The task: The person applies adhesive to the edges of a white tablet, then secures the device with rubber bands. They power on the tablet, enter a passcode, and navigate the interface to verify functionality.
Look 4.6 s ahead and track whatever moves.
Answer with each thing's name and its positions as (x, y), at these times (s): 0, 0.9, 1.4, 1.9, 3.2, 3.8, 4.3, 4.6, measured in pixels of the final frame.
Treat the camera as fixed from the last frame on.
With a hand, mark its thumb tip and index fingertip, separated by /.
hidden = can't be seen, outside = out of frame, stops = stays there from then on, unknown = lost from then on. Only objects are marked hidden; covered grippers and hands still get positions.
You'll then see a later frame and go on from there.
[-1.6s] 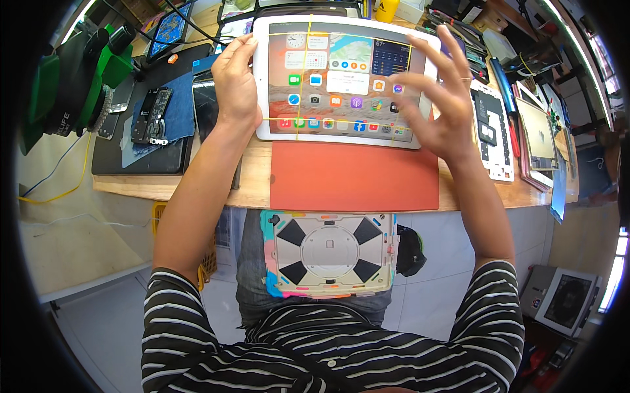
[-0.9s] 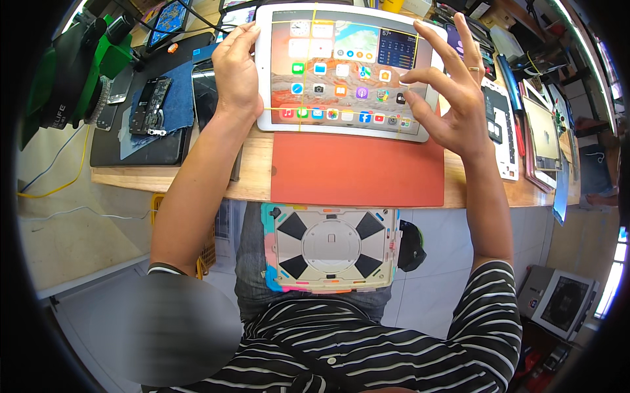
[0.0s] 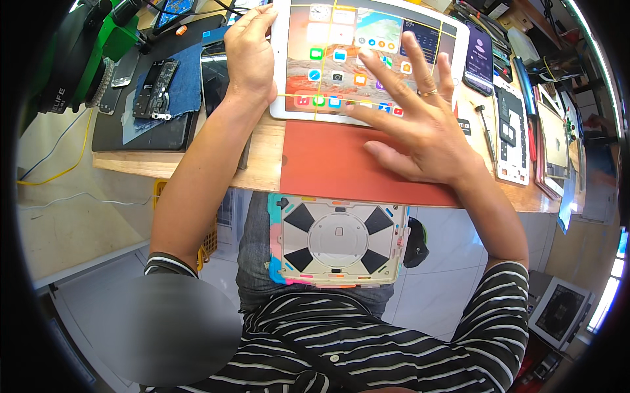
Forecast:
left hand: (266, 11)/(282, 4) (268, 9)/(285, 0) (269, 12)/outside (270, 12)/outside stops
right hand: (377, 140)/(361, 115) (473, 58)/(458, 29) (464, 86)/(452, 36) (464, 87)/(452, 37) (456, 99)/(443, 47) (448, 101)/(438, 55) (448, 108)/(429, 67) (447, 109)/(429, 68)

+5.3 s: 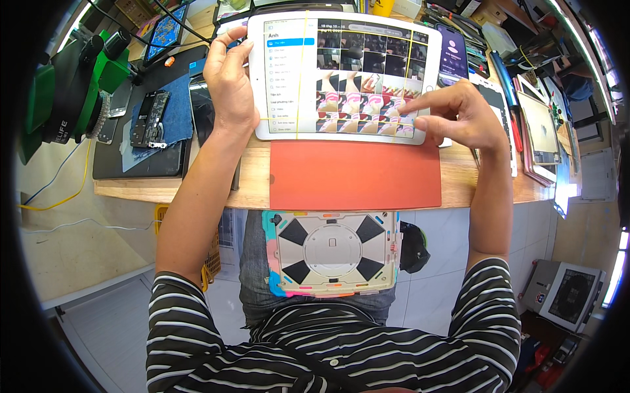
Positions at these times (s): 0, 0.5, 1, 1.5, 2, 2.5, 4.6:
right hand: (419, 122)/(403, 97) (417, 105)/(406, 54) (417, 110)/(404, 60) (414, 126)/(402, 104) (414, 117)/(402, 97) (413, 107)/(405, 54) (414, 105)/(407, 55)

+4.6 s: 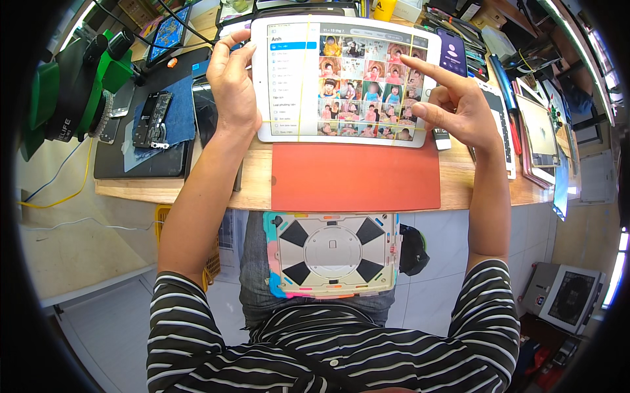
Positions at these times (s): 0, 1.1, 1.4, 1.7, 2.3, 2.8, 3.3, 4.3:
left hand: (247, 43)/(251, 33) (247, 42)/(250, 32) (247, 42)/(251, 33) (246, 44)/(249, 32) (247, 47)/(248, 32) (247, 51)/(255, 26) (281, 48)/(264, 26) (315, 58)/(270, 28)
right hand: (413, 109)/(407, 59) (414, 106)/(404, 74) (414, 95)/(411, 57) (456, 66)/(454, 45) (434, 90)/(424, 82) (436, 91)/(425, 63) (436, 94)/(423, 58) (432, 90)/(419, 61)

